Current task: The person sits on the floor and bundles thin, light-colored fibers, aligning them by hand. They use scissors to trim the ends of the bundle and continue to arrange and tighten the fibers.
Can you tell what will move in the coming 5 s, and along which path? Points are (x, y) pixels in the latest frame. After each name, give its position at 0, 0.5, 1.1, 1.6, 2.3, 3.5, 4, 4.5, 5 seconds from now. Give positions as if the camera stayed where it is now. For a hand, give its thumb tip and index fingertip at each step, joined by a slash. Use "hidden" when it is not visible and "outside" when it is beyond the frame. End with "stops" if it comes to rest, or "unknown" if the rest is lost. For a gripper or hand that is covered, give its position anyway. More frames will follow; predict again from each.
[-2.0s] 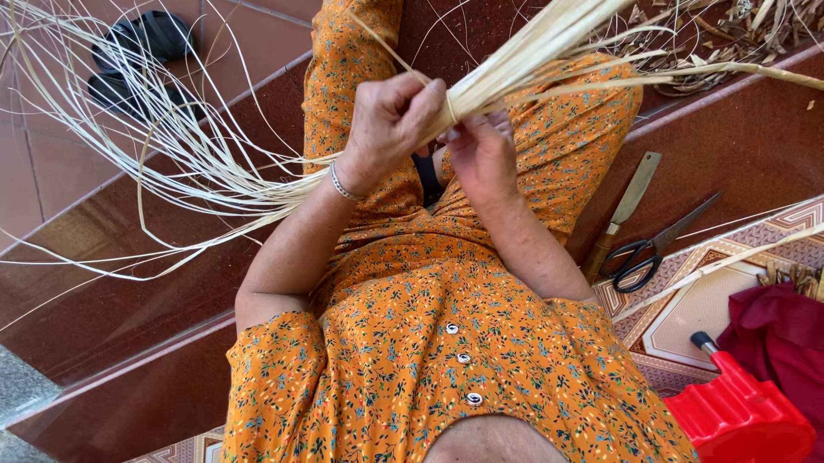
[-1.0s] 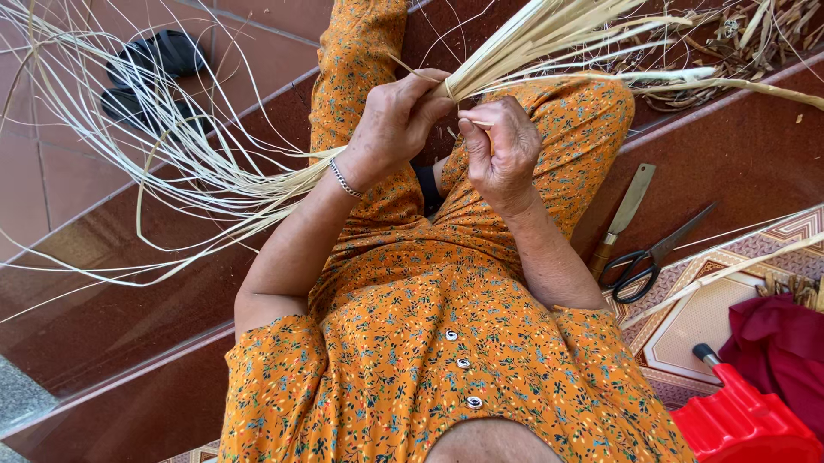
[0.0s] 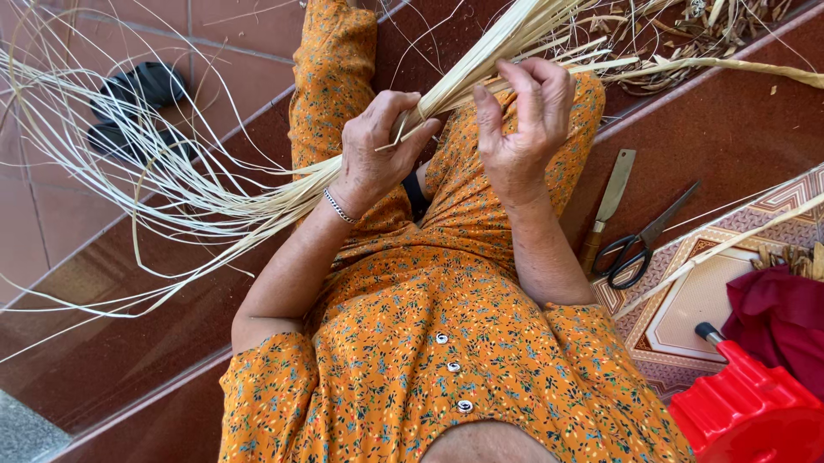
bundle of pale fiber strips: (367, 148) (370, 150) (373, 157) (373, 150) (375, 158) (383, 143) (378, 144) (366, 144) (351, 196)
left hand: (436, 124)/(414, 100) (437, 128)/(417, 106) (433, 136)/(419, 119) (429, 126)/(414, 111) (431, 135)/(419, 121) (440, 109)/(423, 105) (409, 63)/(401, 83) (397, 111)/(399, 91) (385, 127)/(389, 97)
right hand: (473, 88)/(499, 70) (483, 92)/(496, 98) (580, 33)/(592, 43) (491, 86)/(505, 81) (580, 51)/(593, 69) (455, 94)/(437, 93) (427, 99)/(425, 85) (430, 92)/(429, 84) (400, 109)/(400, 99)

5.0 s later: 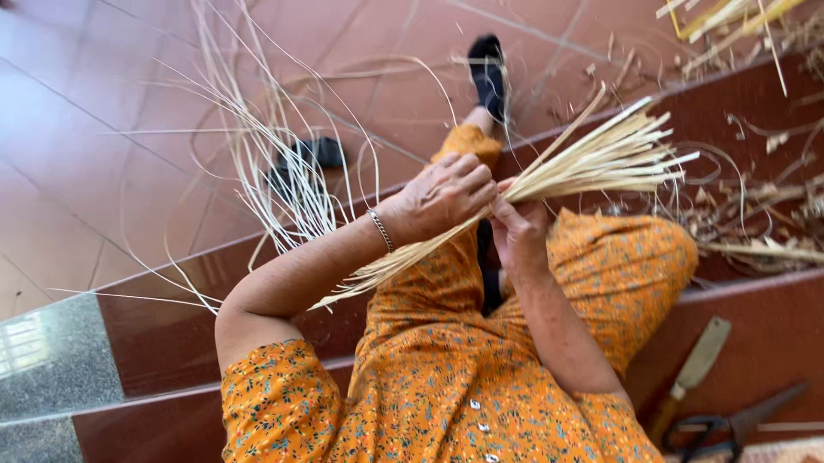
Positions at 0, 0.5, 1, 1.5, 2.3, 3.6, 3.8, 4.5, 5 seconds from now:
bundle of pale fiber strips: (431, 242) (429, 238) (426, 239) (429, 235) (438, 222) (433, 219) (437, 218) (457, 199) (537, 240)
left hand: (480, 200)/(492, 180) (462, 200)/(455, 189) (476, 187)/(470, 175) (474, 198)/(465, 201) (482, 203)/(486, 170) (476, 205)/(489, 185) (489, 184)/(494, 171) (459, 169)/(461, 146) (463, 231)/(490, 212)
right hand: (494, 193)/(497, 186) (482, 190)/(494, 173) (481, 192)/(485, 187) (482, 193)/(485, 183) (482, 190)/(478, 179) (493, 187)/(487, 165) (476, 199)/(485, 167) (546, 176)/(554, 146) (805, 210)/(811, 187)

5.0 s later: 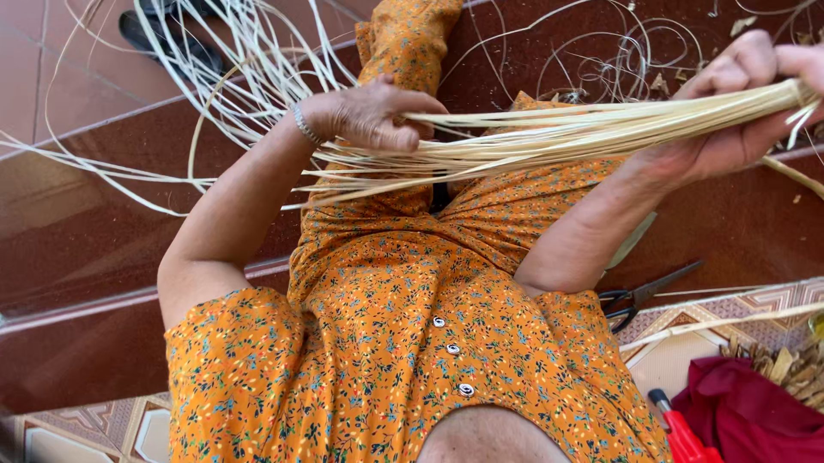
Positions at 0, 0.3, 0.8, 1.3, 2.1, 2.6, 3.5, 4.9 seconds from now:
bundle of pale fiber strips: (502, 152) (513, 176) (420, 83) (417, 58) (411, 8) (439, 59) (450, 53) (472, 56)
thin fiber tying strand: hidden hidden hidden hidden hidden hidden (695, 195) (539, 94)
left hand: (416, 146)/(445, 114) (438, 241)/(484, 125) (387, 137)/(391, 114) (344, 124)/(340, 104) (399, 116)/(400, 91) (420, 128)/(413, 106) (429, 118)/(422, 108) (451, 105)/(454, 100)
right hand: (805, 110)/(820, 80) outside (800, 147)/(801, 127) (691, 224)/(689, 217) (580, 167)/(582, 164) (632, 162)/(627, 158) (702, 180)/(702, 174) (700, 135)/(689, 139)

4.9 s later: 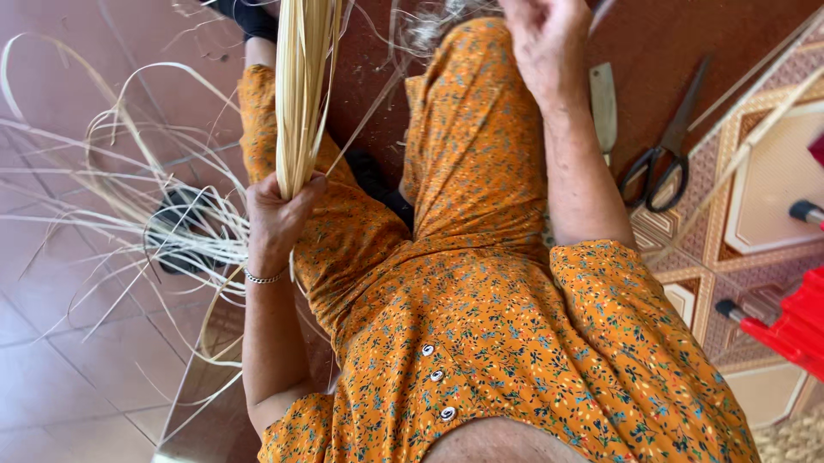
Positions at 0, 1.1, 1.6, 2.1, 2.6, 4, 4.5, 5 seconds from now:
bundle of pale fiber strips: (297, 141) (238, 146) (233, 158) (232, 156) (247, 157) (296, 172) (300, 178) (315, 163)
black-handled scissors: (669, 144) (561, 141) (380, 117) (392, 133) (387, 115) (659, 130) stops
thin fiber tying strand: (367, 113) (315, 120) (315, 134) (311, 130) (322, 143) (348, 163) (351, 126) (331, 157)
left hand: (317, 182)/(317, 176) (274, 166)/(275, 165) (269, 180)/(269, 177) (268, 176)/(268, 173) (279, 182)/(281, 179) (320, 192)/(321, 186) (324, 188)/(313, 165) (315, 172)/(313, 155)
right hand: outside/(530, 6) (639, 159)/(558, 142) (450, 93)/(391, 118) (447, 124)/(401, 138) (427, 108)/(391, 125) (393, 145)/(375, 125) (400, 146)/(391, 138) (375, 168)/(362, 162)

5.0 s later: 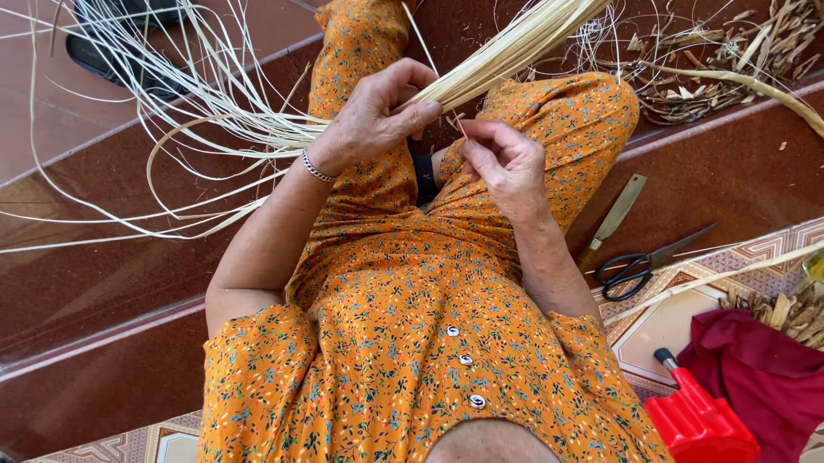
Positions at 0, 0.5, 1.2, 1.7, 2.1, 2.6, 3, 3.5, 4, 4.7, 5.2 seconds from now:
bundle of pale fiber strips: (438, 98) (438, 105) (453, 119) (463, 146) (469, 140) (433, 91) (438, 97) (432, 94) (427, 94) (437, 102) (429, 103)
thin fiber tying strand: (448, 103) (452, 126) (454, 118) (452, 118) (450, 112) (436, 91) (440, 96) (439, 97) (429, 94) (430, 103) (414, 85)
left hand: (437, 108)/(437, 89) (439, 114)/(437, 92) (460, 133)/(441, 112) (452, 135)/(435, 139) (454, 147)/(432, 132) (442, 116)/(425, 75) (439, 115)/(422, 80) (443, 117)/(426, 74) (441, 106)/(420, 81) (429, 105)/(412, 102) (411, 66)/(400, 77)
right hand: (468, 142)/(463, 128) (461, 148)/(467, 127) (481, 124)/(476, 126) (466, 150)/(450, 138) (450, 75)/(452, 83) (457, 106)/(455, 104) (453, 110)/(454, 114) (443, 102)/(454, 110) (452, 124)/(456, 100) (455, 96)/(441, 78) (430, 105)/(430, 78)

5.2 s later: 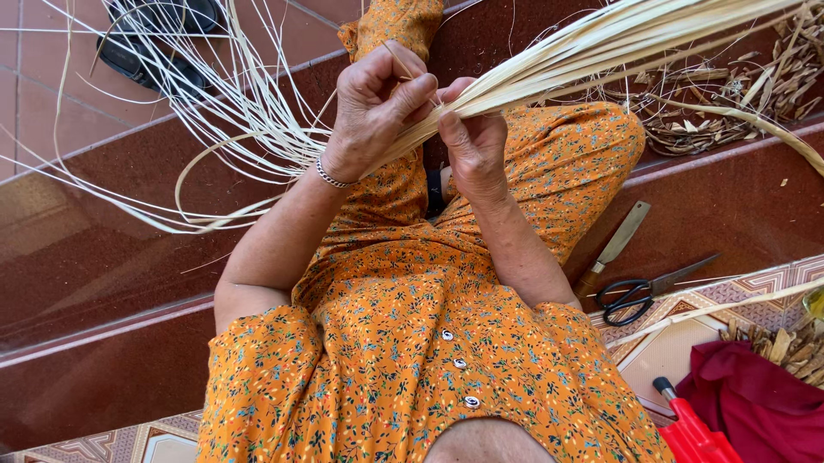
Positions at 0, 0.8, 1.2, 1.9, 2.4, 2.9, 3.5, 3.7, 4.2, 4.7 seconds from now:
bundle of pale fiber strips: (444, 116) (469, 109) (476, 121) (471, 126) (467, 125) (463, 128) (465, 129) (461, 134) (459, 140) (449, 147)
left hand: (431, 80)/(419, 90) (439, 137)/(449, 115) (435, 135)/(446, 118) (423, 141)/(419, 135) (407, 126)/(412, 120) (414, 118)/(416, 111) (429, 110)/(421, 97) (413, 129)/(413, 114) (441, 120)/(419, 119) (428, 158)/(402, 122)
right hand: (445, 118)/(446, 92) (451, 111)/(454, 96) (443, 126)/(443, 112) (442, 129)/(443, 114) (445, 127)/(447, 112) (439, 129)/(439, 116) (447, 141)/(446, 117) (448, 145)/(446, 119) (438, 154)/(445, 105) (469, 145)/(472, 114)

